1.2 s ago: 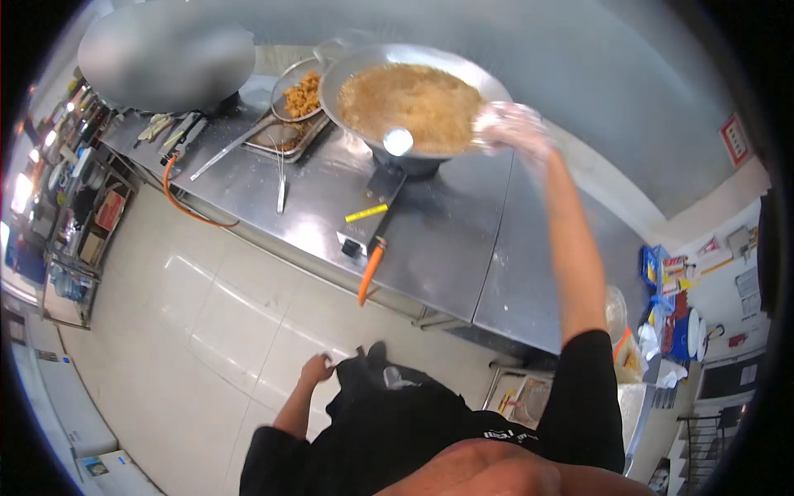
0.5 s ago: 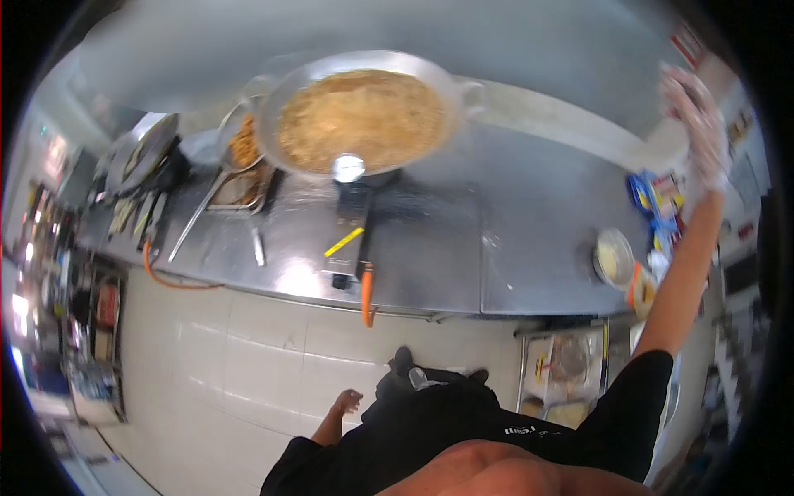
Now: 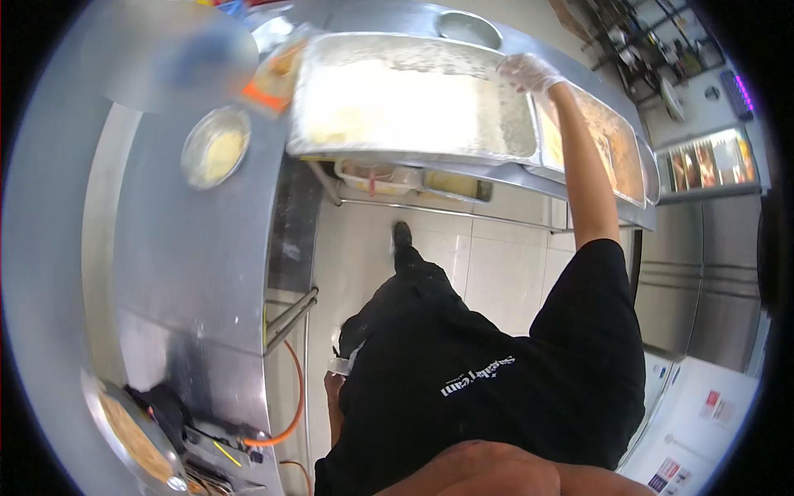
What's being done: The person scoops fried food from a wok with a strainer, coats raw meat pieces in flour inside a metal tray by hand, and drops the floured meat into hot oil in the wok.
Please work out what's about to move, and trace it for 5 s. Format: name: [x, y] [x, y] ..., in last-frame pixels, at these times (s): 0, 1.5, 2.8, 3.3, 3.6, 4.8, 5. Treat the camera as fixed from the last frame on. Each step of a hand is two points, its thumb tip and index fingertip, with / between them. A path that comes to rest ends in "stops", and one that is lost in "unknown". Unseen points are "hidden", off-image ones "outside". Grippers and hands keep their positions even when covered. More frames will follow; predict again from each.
left hand: [345, 368]/[341, 367] [337, 295]/[336, 294] [321, 309]/[319, 309] [321, 289]/[319, 286] [315, 277]/[316, 276] [455, 167]/[466, 162] [492, 135]/[489, 125]
right hand: [504, 76]/[497, 69] [443, 94]/[442, 87] [379, 81]/[380, 79] [423, 154]/[406, 143] [463, 144]/[451, 134] [453, 108]/[456, 93] [456, 84]/[468, 71]

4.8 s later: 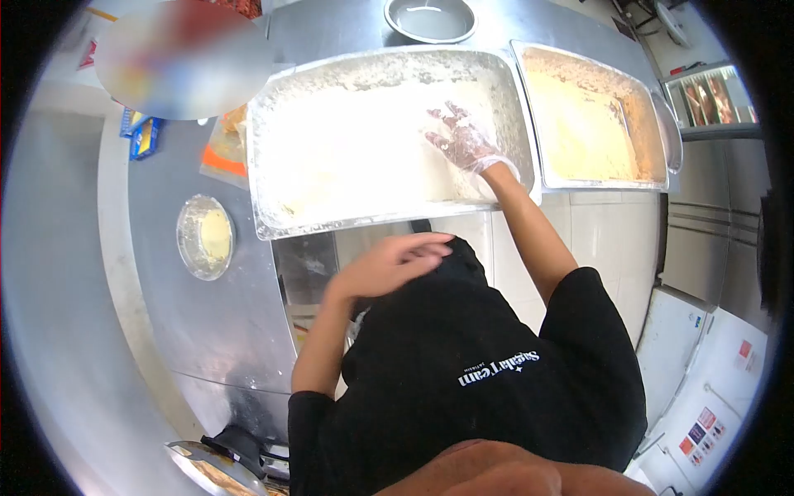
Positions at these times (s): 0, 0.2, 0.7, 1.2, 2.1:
left hand: [434, 261]/[449, 240] [477, 191]/[474, 164] [432, 128]/[449, 119] [423, 103]/[428, 98] [354, 423]/[360, 408]
right hand: [430, 137]/[431, 112] [425, 110]/[437, 84] [426, 139]/[431, 123] [459, 183]/[439, 150] [342, 422]/[345, 414]

